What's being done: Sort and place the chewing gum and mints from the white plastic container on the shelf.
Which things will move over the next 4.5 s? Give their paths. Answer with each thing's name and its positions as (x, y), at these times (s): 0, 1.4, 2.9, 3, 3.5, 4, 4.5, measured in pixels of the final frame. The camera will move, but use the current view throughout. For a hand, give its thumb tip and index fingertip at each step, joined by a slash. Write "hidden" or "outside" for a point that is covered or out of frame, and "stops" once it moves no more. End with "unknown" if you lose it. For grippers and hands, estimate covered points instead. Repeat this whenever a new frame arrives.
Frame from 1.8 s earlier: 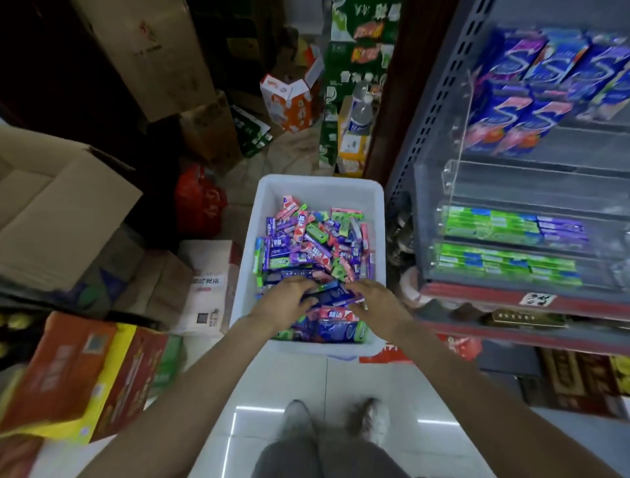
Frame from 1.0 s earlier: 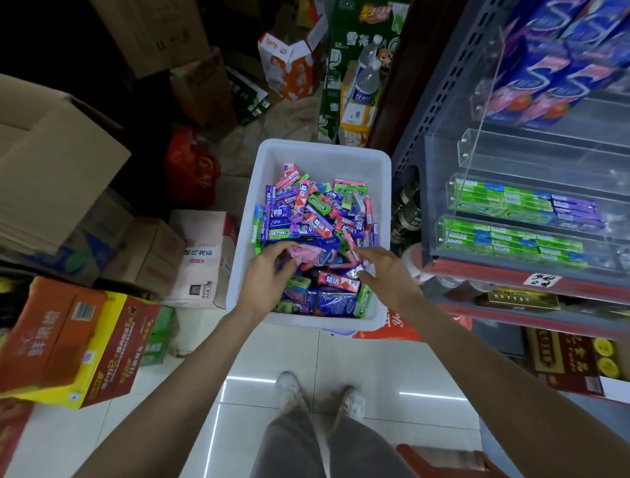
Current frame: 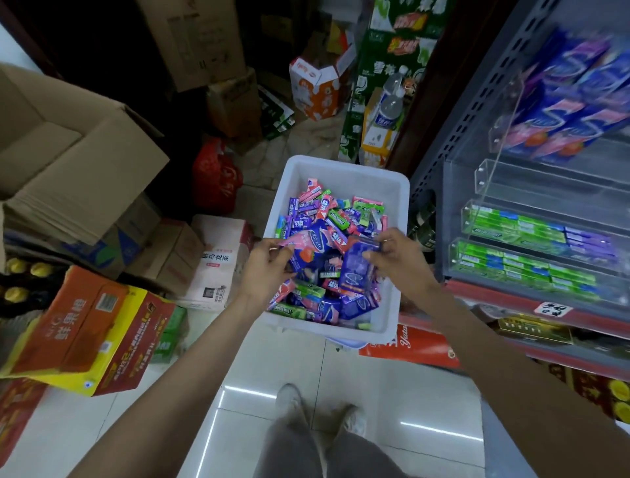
pink and blue strawberry gum box: (304, 243) outside outside outside outside (624, 140) (624, 140)
blue watermelon gum box: (358, 264) outside outside outside hidden hidden hidden
left hand: (289, 245)/(289, 245) (622, 71)/(612, 63) outside outside (598, 119)/(610, 82) (603, 116)/(616, 81) (417, 148)/(414, 137)
right hand: (363, 252)/(370, 242) outside outside outside outside outside (458, 153)/(444, 144)

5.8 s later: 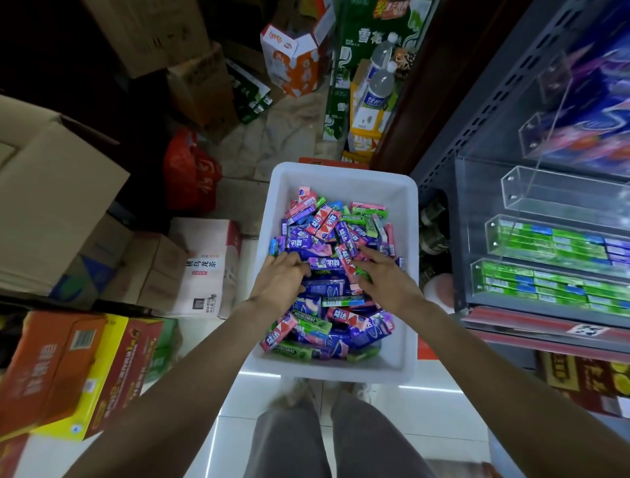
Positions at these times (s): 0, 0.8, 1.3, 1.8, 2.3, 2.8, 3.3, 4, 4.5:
dark blue strawberry gum box: (321, 287) (308, 266) (286, 270) (299, 233) (622, 110) outside outside outside outside
blue and white floral gum box: hidden hidden hidden (359, 253) outside outside outside outside hidden
left hand: (305, 277)/(313, 260) (287, 252)/(292, 240) (262, 268)/(263, 255) (277, 242)/(283, 232) (580, 138)/(584, 118) outside outside outside outside
right hand: (354, 275)/(350, 262) (358, 277)/(348, 264) (308, 298)/(312, 282) (374, 247)/(379, 252) (629, 150)/outside outside outside outside outside

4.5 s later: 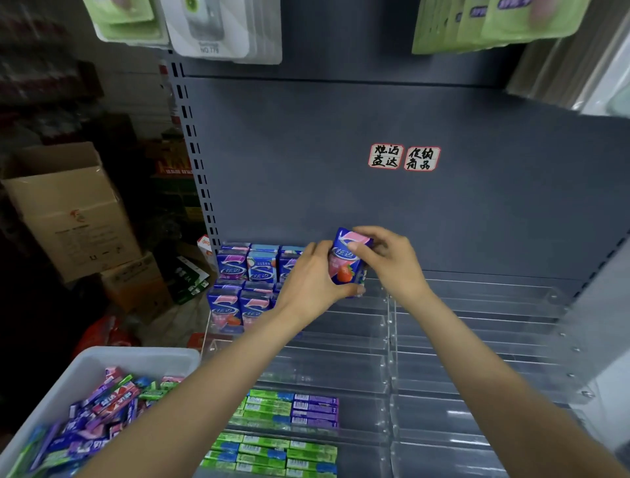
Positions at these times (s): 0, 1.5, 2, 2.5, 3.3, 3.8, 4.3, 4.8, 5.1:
dark blue strawberry gum box: (348, 256) (350, 272) stops
light blue gum box: hidden hidden hidden hidden hidden (104, 418) (52, 433) outside (2, 453)
left hand: (364, 286)/(338, 245) (147, 305)/(151, 291) (35, 428)/(48, 410) (62, 449)/(83, 396) (79, 452)/(92, 393) (71, 444)/(96, 403) (45, 426)/(44, 416) outside outside
right hand: (350, 241)/(352, 228) (194, 305)/(184, 298) (91, 424)/(101, 405) (101, 423)/(126, 395) (104, 420)/(120, 390) (119, 415)/(129, 398) (91, 434)/(101, 419) (84, 447)/(85, 419) (86, 436)/(90, 423)

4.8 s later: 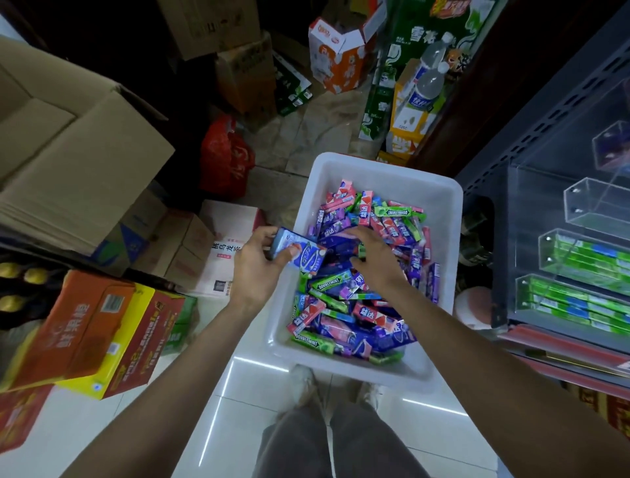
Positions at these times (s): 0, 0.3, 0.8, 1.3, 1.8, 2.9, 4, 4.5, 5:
light blue gum box: (298, 251) (302, 252) (375, 192) outside outside outside outside stops
blue gum box with red fruit: (341, 245) (342, 246) (458, 180) outside outside outside hidden hidden hidden
left hand: (296, 243)/(282, 232) (299, 243)/(287, 231) (370, 180)/(366, 159) outside outside outside outside outside outside
right hand: (356, 258)/(346, 232) (351, 248)/(348, 236) (452, 204)/(448, 192) outside outside outside outside outside outside

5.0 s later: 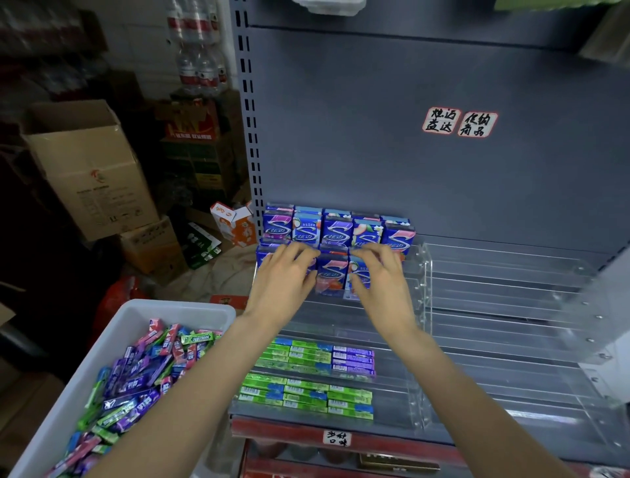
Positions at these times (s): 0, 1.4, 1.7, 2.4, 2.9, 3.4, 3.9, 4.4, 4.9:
purple and blue gum box: hidden hidden (141, 395) (133, 362) (129, 365) (106, 342) (126, 292) (299, 256) (322, 253)
light blue gum box: hidden hidden hidden hidden hidden (144, 343) (169, 280) (368, 262) (396, 266)
left hand: (312, 270)/(317, 248) (115, 404)/(138, 382) (121, 403)/(138, 382) (120, 359)/(126, 356) (116, 361)/(120, 359) (95, 344)/(100, 344) (117, 293)/(125, 287) (295, 256)/(287, 255) (322, 244)/(328, 242)
right hand: (351, 273)/(353, 247) (170, 400)/(181, 370) (174, 398)/(179, 369) (177, 367)/(188, 340) (180, 374)/(189, 343) (138, 333)/(160, 325) (181, 269)/(178, 281) (357, 272)/(362, 251) (397, 270)/(401, 261)

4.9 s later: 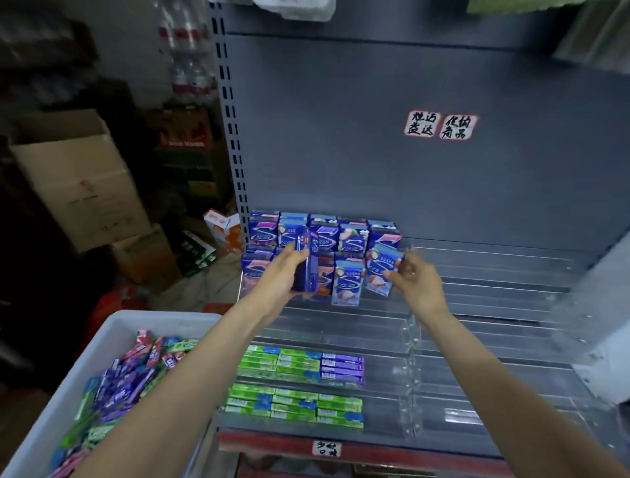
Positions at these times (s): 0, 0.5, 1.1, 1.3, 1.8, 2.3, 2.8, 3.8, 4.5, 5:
purple and blue gum box: (305, 259) (323, 264) (340, 270) (351, 270) (393, 275) (380, 283) (372, 282) hidden hidden hidden
left hand: (306, 249)/(312, 248) (327, 256)/(312, 242) (352, 267)/(330, 247) (362, 267)/(339, 246) (390, 282)/(373, 242) (344, 279)/(350, 247) (340, 269)/(345, 245) (96, 408)/(114, 381) (113, 438)/(131, 412) (142, 412)/(153, 381)
right hand: (382, 274)/(387, 265) (388, 275)/(392, 264) (387, 280)/(393, 275) (390, 278)/(399, 271) (403, 257)/(401, 247) (384, 270)/(381, 257) (365, 278)/(366, 256) (139, 407)/(159, 370) (157, 410)/(161, 404) (164, 411)/(167, 403)

